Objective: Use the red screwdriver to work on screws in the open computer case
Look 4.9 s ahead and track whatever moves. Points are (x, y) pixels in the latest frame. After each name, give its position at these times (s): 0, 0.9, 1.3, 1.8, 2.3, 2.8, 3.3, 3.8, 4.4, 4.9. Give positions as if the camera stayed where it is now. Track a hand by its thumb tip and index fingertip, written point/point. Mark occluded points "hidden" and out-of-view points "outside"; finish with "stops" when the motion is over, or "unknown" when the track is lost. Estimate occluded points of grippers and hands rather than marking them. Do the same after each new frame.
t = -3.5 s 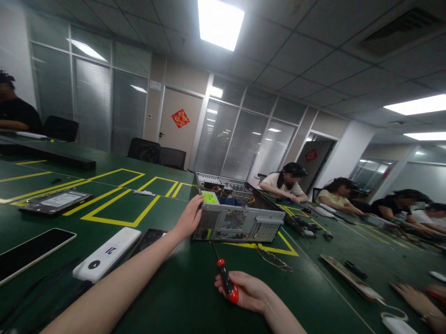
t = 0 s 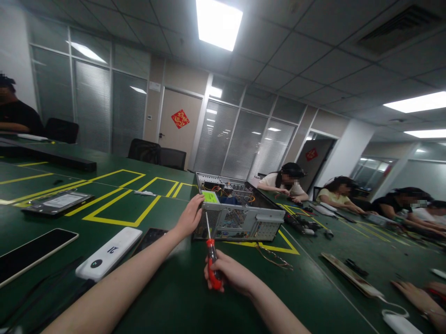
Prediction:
red and black screwdriver: (212, 253) (221, 244) (220, 247) (218, 249) (218, 249) (215, 249) (217, 250) stops
right hand: (212, 268)/(207, 260) (226, 237)/(215, 244) (224, 241)/(216, 248) (222, 243)/(212, 251) (221, 243)/(212, 251) (219, 245)/(208, 251) (219, 247)/(212, 250) (221, 246)/(219, 251) (221, 245)/(213, 250) (224, 244)/(214, 250)

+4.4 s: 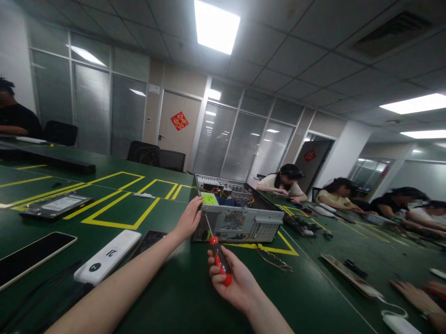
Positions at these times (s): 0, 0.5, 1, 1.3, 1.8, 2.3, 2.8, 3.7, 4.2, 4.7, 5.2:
red and black screwdriver: (217, 251) (219, 251) (219, 250) (219, 250) (220, 249) (237, 267) (236, 272) (226, 276) stops
right hand: (221, 246)/(212, 251) (223, 246)/(214, 252) (222, 246)/(215, 254) (223, 245)/(216, 253) (224, 243)/(217, 248) (238, 261)/(231, 267) (236, 265)/(231, 273) (228, 270)/(221, 275) (228, 270)/(224, 277) (225, 274)/(226, 279) (227, 270)/(221, 276)

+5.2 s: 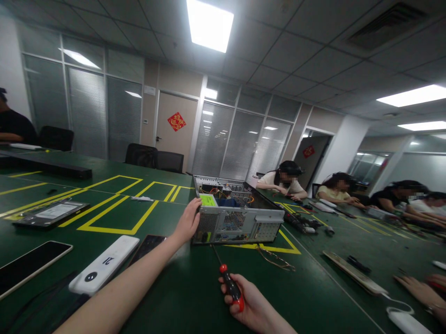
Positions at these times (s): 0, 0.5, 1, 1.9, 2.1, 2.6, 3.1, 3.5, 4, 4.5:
red and black screwdriver: (227, 278) (227, 278) (228, 279) (229, 277) (228, 278) (229, 278) (228, 278) (227, 279) (228, 279) (235, 253)
right hand: (229, 272)/(223, 279) (228, 272)/(223, 282) (227, 277)/(228, 280) (228, 274)/(228, 281) (230, 272)/(224, 278) (228, 275)/(227, 281) (229, 271)/(228, 278) (228, 273)/(223, 282) (229, 275)/(227, 282) (237, 250)/(230, 248)

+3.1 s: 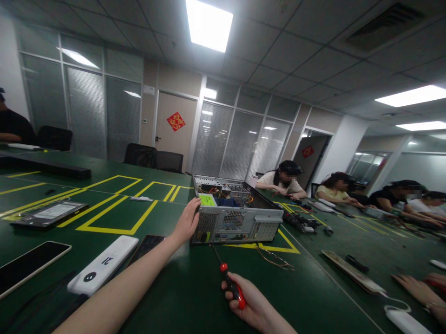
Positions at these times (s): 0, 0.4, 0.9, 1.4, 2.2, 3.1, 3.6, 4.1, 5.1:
red and black screwdriver: (227, 277) (226, 278) (227, 279) (234, 253) (235, 254) (234, 253) stops
right hand: (228, 271)/(227, 277) (227, 273)/(223, 282) (229, 274)/(227, 282) (236, 249)/(230, 247) (237, 251)/(231, 249) (241, 257)/(232, 247) (242, 260)/(231, 246) (245, 281)/(228, 247) (242, 261)/(227, 252)

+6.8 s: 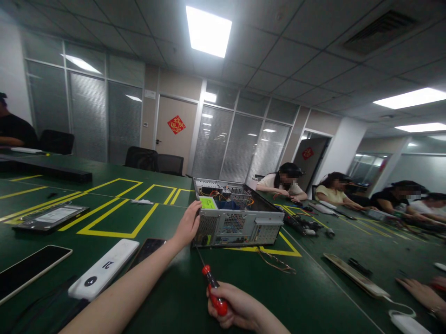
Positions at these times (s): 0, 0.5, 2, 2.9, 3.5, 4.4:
red and black screwdriver: (210, 280) (210, 281) (199, 285) (200, 283) (202, 285) (206, 282)
right hand: (210, 292)/(209, 293) (209, 289)/(207, 294) (208, 318)/(195, 296) (208, 313)/(197, 293) (212, 315)/(198, 284) (208, 303)/(207, 292)

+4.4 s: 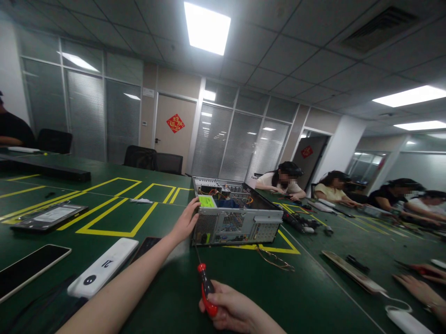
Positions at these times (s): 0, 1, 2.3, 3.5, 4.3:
red and black screwdriver: (205, 279) (207, 281) (225, 260) (237, 253) (233, 255)
right hand: (207, 300)/(207, 290) (212, 279)/(201, 290) (227, 266)/(220, 269) (241, 251)/(230, 254) (238, 253)/(228, 259)

